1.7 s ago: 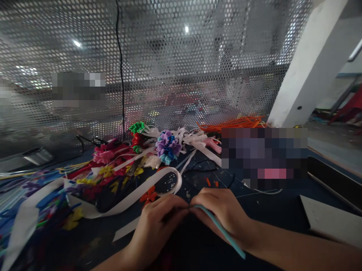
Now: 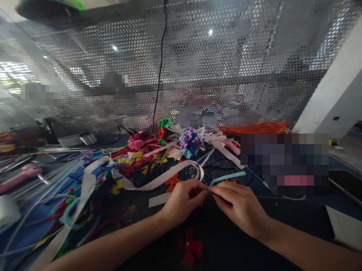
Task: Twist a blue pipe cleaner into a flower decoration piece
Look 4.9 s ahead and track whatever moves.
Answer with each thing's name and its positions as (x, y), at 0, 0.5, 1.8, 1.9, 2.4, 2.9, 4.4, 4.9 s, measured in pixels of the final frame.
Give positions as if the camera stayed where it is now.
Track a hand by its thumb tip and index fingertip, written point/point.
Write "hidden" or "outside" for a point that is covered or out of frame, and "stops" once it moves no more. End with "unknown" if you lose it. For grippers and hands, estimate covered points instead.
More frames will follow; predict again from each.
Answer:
light blue pipe cleaner: (223, 178) (221, 186) (234, 215) (238, 206) (226, 182) (225, 175) (229, 189) (226, 180)
left hand: (207, 192)/(208, 197) (206, 202)/(208, 204) (210, 203)/(209, 209) (210, 201)/(209, 208) (211, 202)/(210, 209) (210, 192)/(210, 196) (208, 190)/(208, 198) (208, 189)/(208, 198)
right hand: (216, 195)/(206, 191) (221, 201)/(206, 199) (218, 205)/(217, 208) (218, 203)/(217, 206) (216, 197)/(219, 199) (219, 192)/(213, 188) (220, 197)/(212, 196) (221, 196)/(210, 190)

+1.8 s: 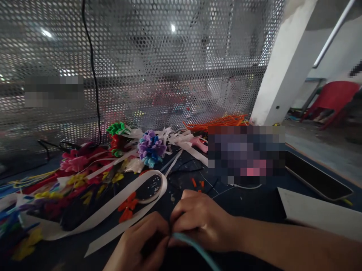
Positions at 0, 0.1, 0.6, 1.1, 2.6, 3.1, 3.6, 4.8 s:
light blue pipe cleaner: (196, 246) (200, 231) (186, 199) (185, 190) (188, 211) (185, 199) hidden (176, 207)
left hand: (167, 236)/(165, 248) (168, 234)/(166, 245) (169, 233)/(168, 244) (168, 220)/(169, 223) (163, 220)/(165, 230) (162, 219)/(163, 232) (163, 219)/(162, 234) (164, 222)/(165, 234)
right hand: (170, 245)/(174, 244) (170, 245)/(173, 242) (169, 232)/(177, 229) (175, 220)/(168, 217) (175, 231)/(163, 232) (176, 229)/(161, 225) (176, 219)/(167, 220) (170, 231)/(173, 230)

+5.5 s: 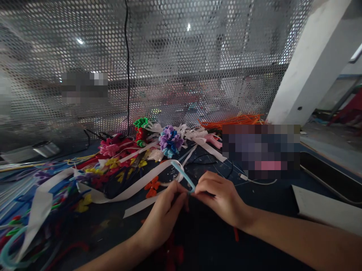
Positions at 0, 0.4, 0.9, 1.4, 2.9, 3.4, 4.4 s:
light blue pipe cleaner: (186, 177) (183, 173) (187, 168) (191, 195) (198, 170) (192, 197) (196, 177)
right hand: (196, 195)/(196, 198) (200, 192)/(193, 199) (197, 191)/(185, 185) (200, 192)/(192, 198) (194, 190)/(194, 187) (200, 192)/(196, 202) (194, 192)/(193, 193)

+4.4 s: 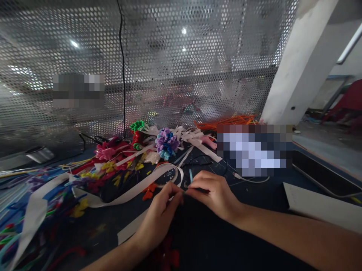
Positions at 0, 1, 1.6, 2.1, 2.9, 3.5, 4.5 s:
light blue pipe cleaner: (191, 178) (192, 178) (195, 180) (196, 181) (196, 196) (186, 167) hidden
left hand: (181, 192)/(182, 201) (179, 186)/(178, 193) (180, 190)/(180, 196) (182, 191)/(181, 197) (183, 197)/(185, 192) (179, 185)/(177, 191) (182, 195)/(178, 201)
right hand: (189, 193)/(188, 193) (261, 153)/(248, 145) unknown

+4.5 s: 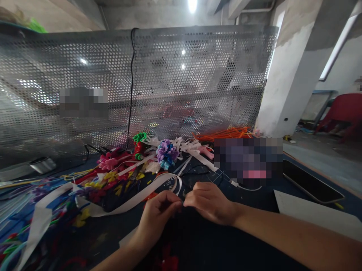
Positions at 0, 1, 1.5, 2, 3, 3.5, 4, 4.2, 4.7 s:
light blue pipe cleaner: hidden (198, 213) (199, 211) (198, 209) (194, 217) (192, 212) (191, 202) stops
left hand: (182, 200)/(179, 206) (182, 202)/(179, 207) (181, 199)/(179, 205) (182, 201)/(183, 203) (183, 200)/(182, 205) (181, 198)/(182, 200) (172, 192)/(176, 186) (174, 193)/(178, 185) (177, 195)/(180, 183)
right hand: (192, 204)/(184, 207) (187, 208)/(187, 203) (187, 205)/(186, 202) (190, 203)/(185, 202) (190, 204)/(186, 203) (190, 201)/(187, 201) (194, 192)/(190, 195) stops

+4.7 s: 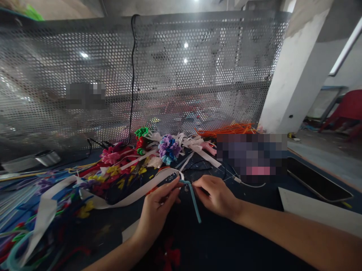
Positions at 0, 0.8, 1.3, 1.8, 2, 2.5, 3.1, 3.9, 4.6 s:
light blue pipe cleaner: (193, 197) (196, 199) (196, 206) (195, 208) (195, 209) (191, 183) (194, 179) (200, 196) (191, 188)
left hand: (179, 190)/(182, 178) (182, 194)/(186, 184) (183, 192)/(185, 192) (184, 193)/(186, 198) (184, 194)/(185, 198) (187, 199)/(188, 202) (184, 193)/(185, 195) (184, 192)/(185, 198) (181, 188)/(182, 194)
right hand: (197, 188)/(194, 192) (198, 188)/(194, 192) (193, 195)/(192, 197) (192, 196)/(191, 197) (192, 198)/(191, 198) (193, 191)/(193, 191) (194, 194)/(189, 192) (191, 197)/(191, 197) (192, 197)/(187, 197)

